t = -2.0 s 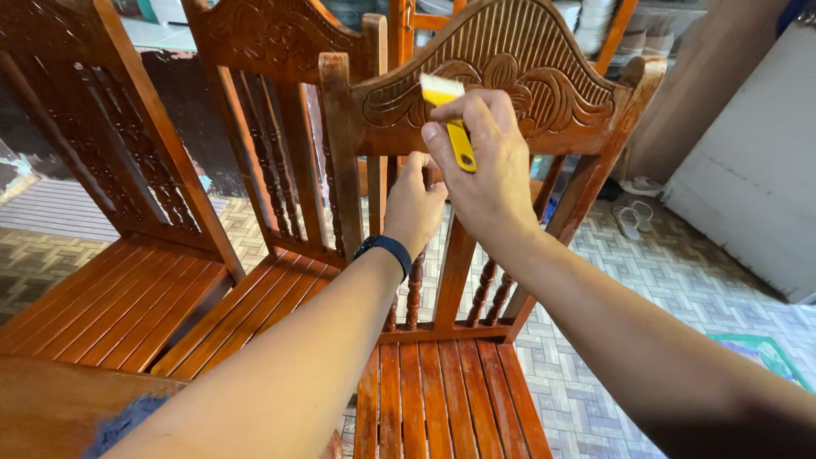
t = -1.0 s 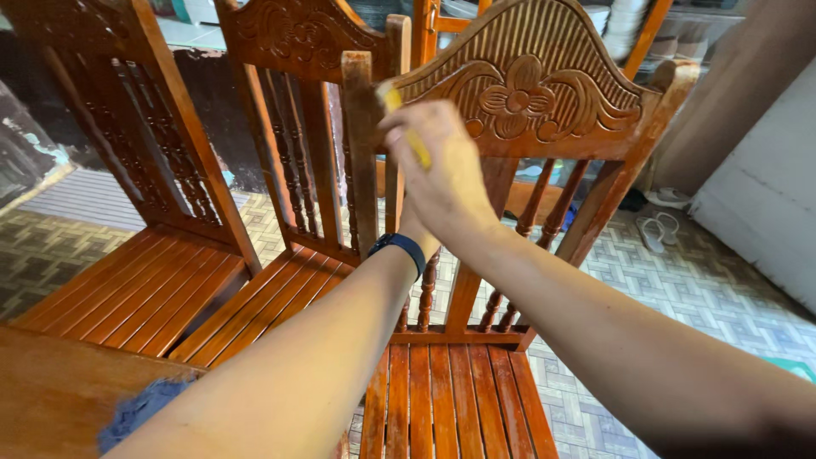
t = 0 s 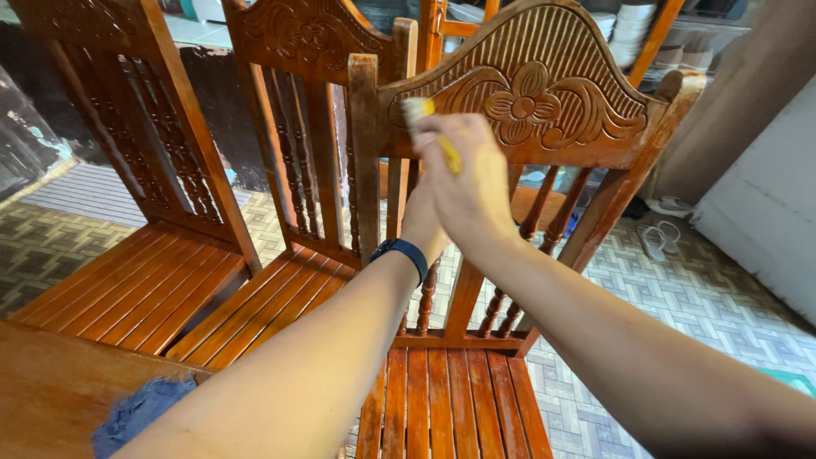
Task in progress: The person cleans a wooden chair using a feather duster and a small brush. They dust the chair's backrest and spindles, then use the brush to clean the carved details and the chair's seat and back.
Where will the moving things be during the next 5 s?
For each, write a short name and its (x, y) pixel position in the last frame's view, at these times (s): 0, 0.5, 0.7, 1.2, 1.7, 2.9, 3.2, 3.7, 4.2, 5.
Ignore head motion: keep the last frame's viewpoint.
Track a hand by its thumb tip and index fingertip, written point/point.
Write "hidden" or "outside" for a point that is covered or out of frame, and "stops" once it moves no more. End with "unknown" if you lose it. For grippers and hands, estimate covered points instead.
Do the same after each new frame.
small yellow brush with white bristles: (432, 130) (449, 146) (497, 113) (487, 134) (462, 152) (517, 136) (570, 104) (544, 128) (568, 134) (555, 166)
right hand: (424, 137)/(417, 124) (450, 154)/(442, 143) (479, 130)/(474, 115) (472, 148)/(475, 132) (453, 155)/(456, 138) (504, 137)/(510, 130) (558, 99)/(557, 89) (528, 136)/(533, 125) (550, 141)/(556, 133) (546, 170)/(543, 160)

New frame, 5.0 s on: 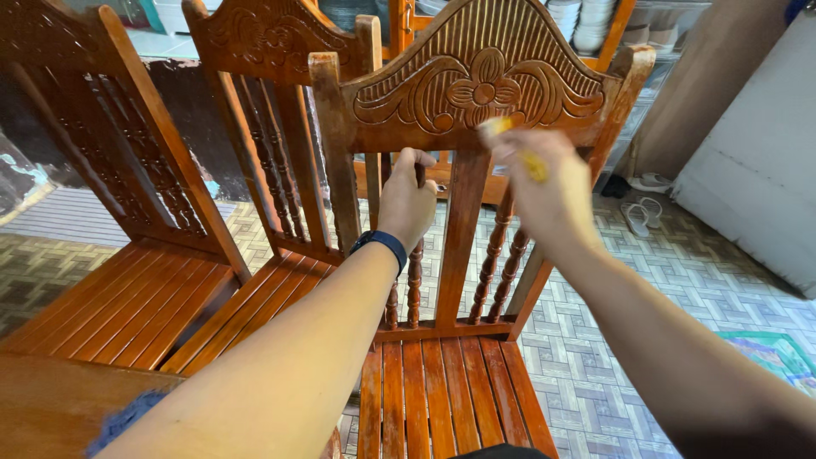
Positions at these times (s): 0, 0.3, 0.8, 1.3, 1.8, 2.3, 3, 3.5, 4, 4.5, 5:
small yellow brush with white bristles: (514, 145) (525, 132) (479, 123) (503, 81) (510, 50) (482, 81) (418, 118) (381, 102) (449, 108) (528, 187) (530, 207)
left hand: (429, 182)/(428, 164) (428, 183)/(426, 163) (427, 183)/(425, 162) (428, 183)/(424, 164) (427, 182)/(423, 163) (430, 181)/(425, 161) (431, 179)/(421, 162) (445, 168)/(432, 157) (427, 185)/(423, 165) stops
right hand: (505, 150)/(502, 141) (511, 126)/(519, 131) (475, 116)/(470, 113) (491, 91)/(497, 70) (497, 64)/(502, 50) (469, 86)/(473, 72) (412, 118)/(410, 102) (371, 118)/(373, 105) (448, 106)/(440, 95) (546, 181)/(533, 182) (557, 203)/(545, 201)

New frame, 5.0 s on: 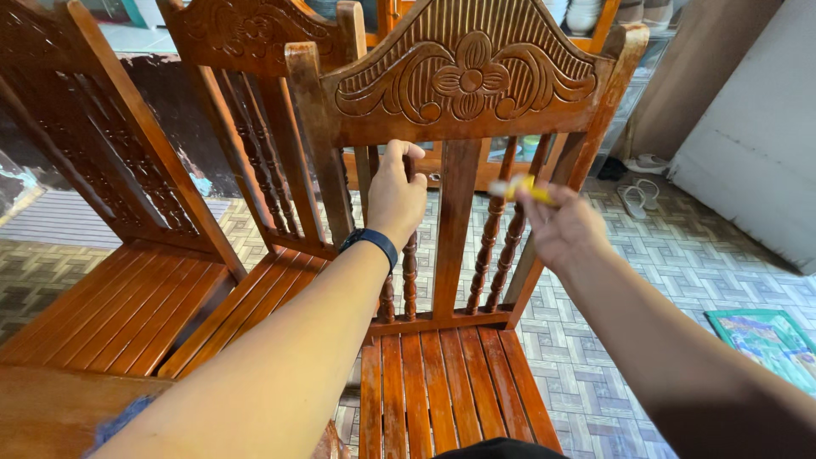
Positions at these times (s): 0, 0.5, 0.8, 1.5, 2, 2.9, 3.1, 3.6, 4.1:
small yellow brush with white bristles: (525, 191) (536, 217) (497, 230) (524, 238) (555, 248) (543, 237) (551, 218) (552, 233) (525, 251)
left hand: (417, 177)/(415, 155) (414, 175)/(412, 154) (434, 194)/(429, 168) (469, 202)/(449, 177) (502, 202)/(482, 170) (504, 204)/(490, 176) stops
right hand: (552, 187)/(540, 185) (534, 217)/(530, 210) (501, 223)/(493, 219) (533, 227)/(530, 227) (575, 237)/(567, 240) (573, 234)/(563, 233) (581, 222)/(567, 221) (548, 231)/(544, 227) (528, 250)/(522, 247)

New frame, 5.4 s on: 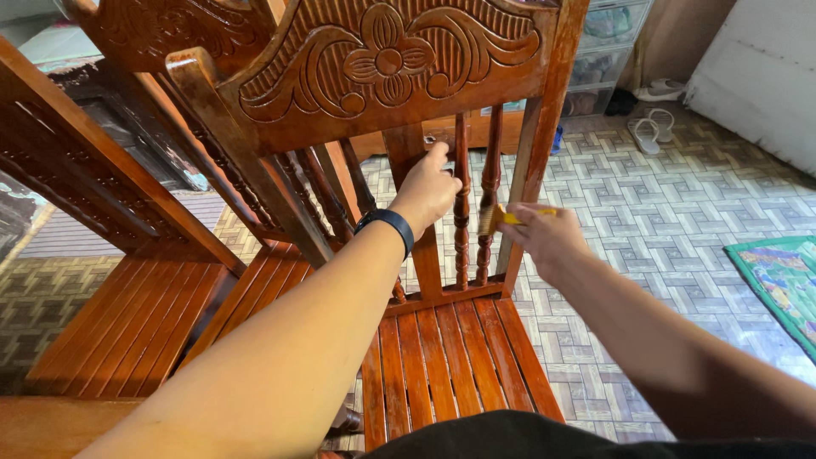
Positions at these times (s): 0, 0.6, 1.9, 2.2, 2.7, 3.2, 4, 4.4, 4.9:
small yellow brush with white bristles: (516, 218) (499, 224) (513, 230) (505, 210) (473, 248) (446, 204) (375, 184) (371, 189) (387, 245)
left hand: (452, 184)/(444, 149) (438, 194)/(446, 160) (443, 195)/(445, 153) (451, 197)/(449, 162) (436, 223)/(432, 214) (389, 251)/(390, 243) (380, 294)/(384, 282) (375, 294)/(381, 286) (387, 254)/(404, 265)
right hand: (515, 205)/(512, 208) (500, 218)/(496, 216) (537, 226)/(523, 227) (536, 212)/(516, 207) (504, 260)/(489, 258) (469, 206)/(454, 223) (393, 202)/(382, 217) (384, 201)/(374, 216) (392, 274)/(404, 228)

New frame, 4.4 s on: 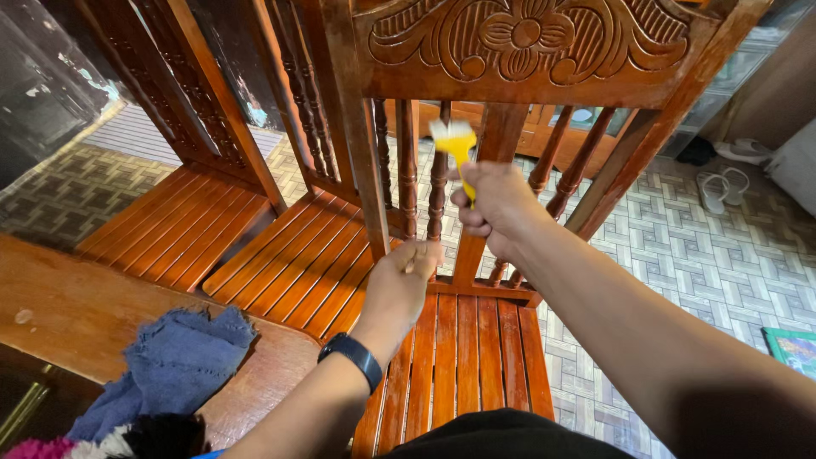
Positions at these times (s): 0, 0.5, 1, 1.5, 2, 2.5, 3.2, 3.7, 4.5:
small yellow brush with white bristles: (459, 153) (458, 212) (411, 161) (409, 196) (411, 208) (419, 209) (446, 222) (437, 226) (415, 238)
left hand: (433, 255)/(438, 250) (459, 220)/(470, 235) (410, 186)/(422, 196) (409, 203)/(417, 213) (411, 222)/(417, 232) (425, 218)/(427, 230) (450, 231)/(447, 247) (437, 233)/(440, 238) (416, 252)/(421, 250)
right hand: (469, 168)/(453, 180) (457, 240)/(474, 202) (461, 258)/(479, 226) (488, 255)/(484, 235) (498, 265)/(490, 251) (500, 266)/(492, 253) (505, 269)/(496, 258) (511, 272)/(502, 262) (516, 269)/(506, 260)

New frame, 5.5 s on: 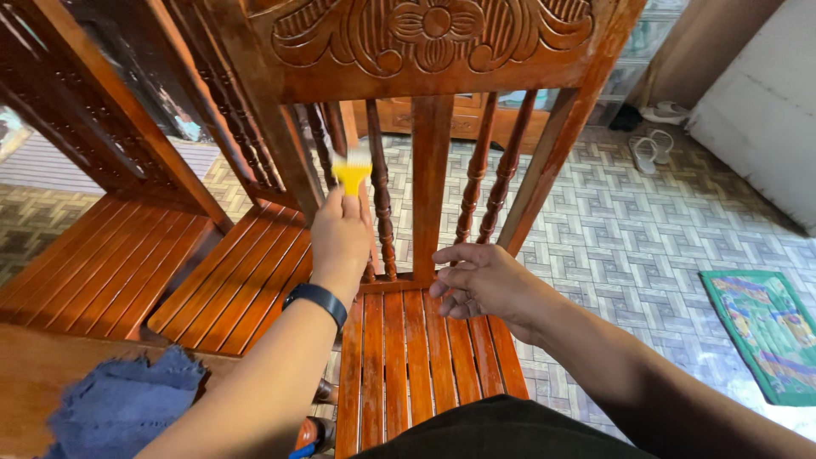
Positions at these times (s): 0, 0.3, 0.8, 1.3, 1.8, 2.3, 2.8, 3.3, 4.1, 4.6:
small yellow brush with white bristles: (352, 181) (362, 211) (351, 206) (343, 202) (306, 193) (340, 235) (405, 234) (387, 187) (380, 168) (399, 170)
left hand: (355, 198)/(357, 191) (359, 222)/(370, 224) (351, 220)/(362, 233) (341, 222)/(348, 211) (307, 215)/(323, 203) (344, 242)/(349, 249) (411, 245)/(419, 242) (305, 294)/(277, 269) (306, 326)/(277, 288) (364, 127)/(360, 105)
right hand: (446, 272)/(439, 263) (445, 276)/(438, 265) (445, 277)/(439, 268) (445, 280)/(438, 273) (442, 285)/(435, 275) (438, 284)/(432, 275) (414, 267)/(401, 277) (406, 212)/(396, 217) (384, 194)/(381, 200) (407, 176)/(402, 188)

